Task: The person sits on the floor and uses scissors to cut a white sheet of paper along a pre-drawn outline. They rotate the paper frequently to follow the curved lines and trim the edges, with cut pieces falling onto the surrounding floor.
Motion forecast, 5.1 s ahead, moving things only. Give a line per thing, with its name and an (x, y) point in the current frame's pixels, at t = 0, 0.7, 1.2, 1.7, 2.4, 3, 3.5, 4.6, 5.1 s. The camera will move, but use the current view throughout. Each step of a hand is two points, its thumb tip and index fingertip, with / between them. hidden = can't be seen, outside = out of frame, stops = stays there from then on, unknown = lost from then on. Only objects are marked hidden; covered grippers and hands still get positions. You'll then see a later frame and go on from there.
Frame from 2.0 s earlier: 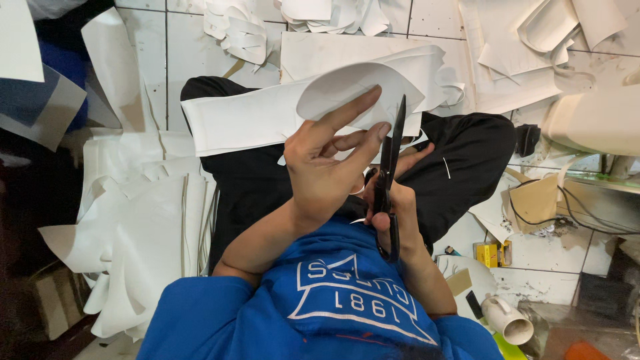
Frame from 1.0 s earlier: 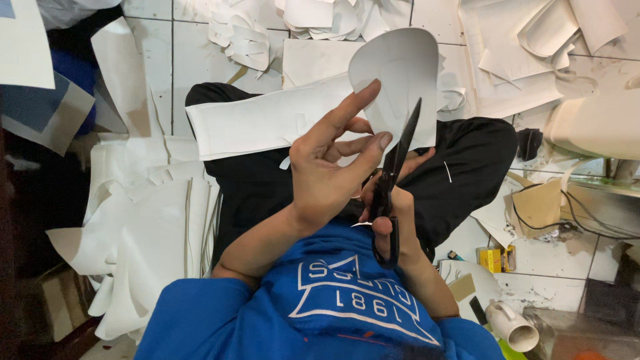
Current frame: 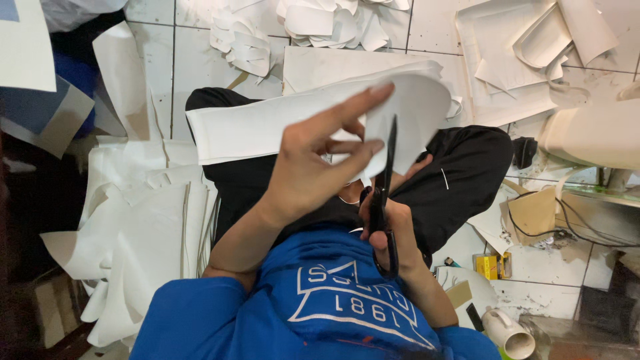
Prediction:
black scissors: (382, 194) (387, 195) (386, 195) (390, 194) (392, 189) (395, 192) stops
small curved white paper piece: (405, 122) (403, 131) (402, 150) (407, 152) (404, 154) (413, 161) (416, 156) (404, 148) (410, 147)
left hand: (380, 152)/(379, 94) (383, 170)/(383, 106) (378, 158)/(389, 135) (386, 164)/(386, 135) (379, 138)/(365, 138) (383, 156)/(375, 150) (390, 157)/(382, 155) (381, 163)/(375, 166) (387, 164)/(381, 168)
right hand: (383, 246)/(367, 231) (383, 245)/(373, 240) (393, 249)/(360, 215) (394, 243)/(368, 223) (402, 228)/(368, 212) (414, 237)/(372, 212) (414, 248)/(379, 230) (425, 246)/(371, 228) (413, 204)/(365, 196)

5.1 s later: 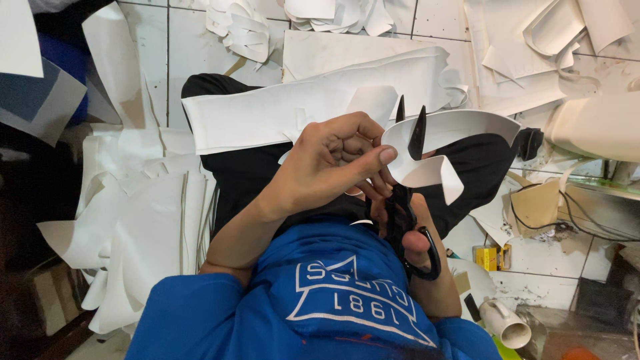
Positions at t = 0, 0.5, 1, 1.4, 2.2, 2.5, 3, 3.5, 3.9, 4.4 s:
black scissors: (403, 188) (401, 192) (401, 186) (399, 184) (398, 189) (396, 192) (400, 200) (396, 200) (392, 197) (405, 185)
small curved white paper piece: (418, 142) (404, 140) (404, 140) (394, 126) (398, 133) (394, 137) (402, 143) (401, 143) (399, 136) (406, 156)
left hand: (393, 160)/(387, 163) (386, 145)/(375, 146) (379, 153)/(381, 146) (384, 163)/(366, 128) (389, 148)/(357, 105) (385, 148)/(397, 112) (396, 168)/(393, 117) (397, 166)/(389, 114) (392, 163)/(391, 106) (402, 178)/(405, 126)
right hand: (418, 201)/(368, 190) (435, 251)/(365, 218) (437, 253)/(385, 236) (431, 249)/(393, 243) (430, 249)/(387, 242) (420, 237)/(382, 233) (404, 241)/(375, 233) (397, 251)/(375, 236) (383, 241)/(380, 233) (392, 237)/(374, 212)

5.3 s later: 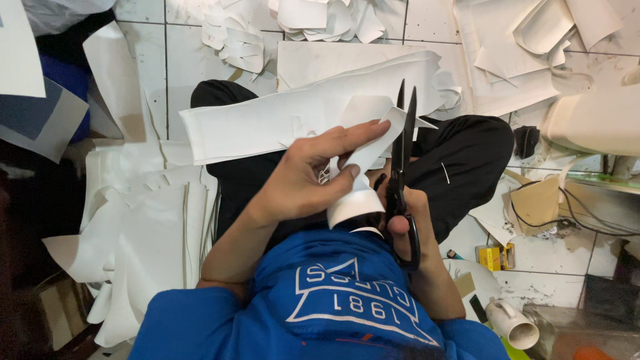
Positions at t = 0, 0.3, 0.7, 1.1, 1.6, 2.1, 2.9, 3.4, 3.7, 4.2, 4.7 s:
black scissors: (398, 176) (395, 179) (403, 171) (421, 161) (425, 164) (435, 154) (473, 120) (456, 123) (488, 113) (473, 92) (378, 187)
small curved white paper piece: (362, 165) (340, 160) (326, 142) (251, 71) hidden hidden hidden hidden hidden hidden hidden
white paper sheet with drawn outlines: (363, 111) (363, 111) (363, 111) (363, 111) (363, 111) (368, 125) (366, 137) (356, 130) (350, 92) (342, 108) (293, 104)
left hand: (356, 172)/(383, 132) (330, 164)/(368, 131) (319, 136)/(328, 100) (263, 92)/(250, 77) (298, 99)/(296, 87) (382, 159)/(376, 128) (364, 187)/(377, 161) (351, 164)/(378, 116) (356, 125)/(355, 93) (367, 144)/(356, 115) (370, 148)/(342, 116)
right hand: (405, 234)/(387, 224) (405, 234)/(395, 229) (400, 202)/(397, 210) (415, 184)/(408, 204) (410, 182)/(420, 188) (418, 171)/(420, 173) (396, 158)/(428, 145) (408, 185)/(424, 158) (428, 150)/(441, 139) (438, 136)/(428, 113) (369, 240)/(357, 195)

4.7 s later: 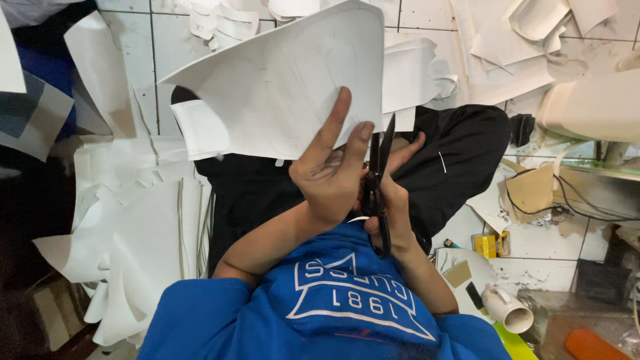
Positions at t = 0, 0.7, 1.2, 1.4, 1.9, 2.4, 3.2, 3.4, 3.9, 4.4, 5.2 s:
black scissors: (377, 178) (380, 174) (380, 171) (379, 171) (406, 147) (414, 147) (418, 148) (416, 153) (416, 156) (410, 158) (406, 169)
white paper sheet with drawn outlines: (300, 88) (317, 84) (310, 81) (310, 82) (355, 103) (362, 105) (370, 102) (370, 107) (372, 96) (345, 75) (320, 44)
left hand: (369, 139)/(341, 105) (374, 146)/(352, 114) (377, 143)/(362, 107) (378, 141)/(362, 104) (377, 168)/(371, 136) (377, 173)/(372, 143) (384, 170)/(380, 140) (384, 176)/(379, 148) (372, 173)/(355, 131) (365, 157)/(338, 112) (340, 144)/(328, 83)
right hand: (370, 233)/(356, 187) (370, 231)/(351, 194) (375, 224)/(370, 206) (365, 210)/(369, 208) (403, 206)/(381, 133) (410, 216)/(376, 183) (415, 217)/(375, 174) (405, 227)/(378, 190) (404, 222)/(386, 199) (403, 231)/(380, 184) (409, 231)/(393, 210)

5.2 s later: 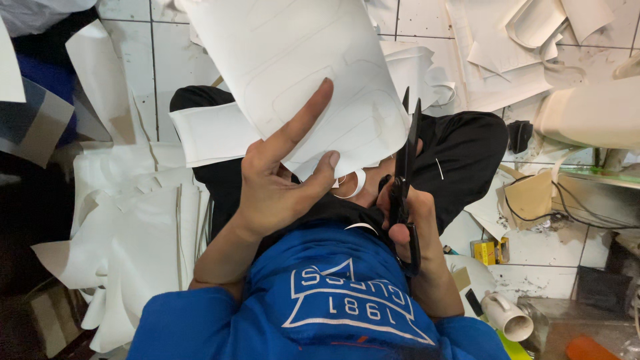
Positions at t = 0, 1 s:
white paper sheet with drawn outlines: (305, 75) (286, 78)
right hand: (404, 243)/(389, 220) (405, 247)/(372, 201)

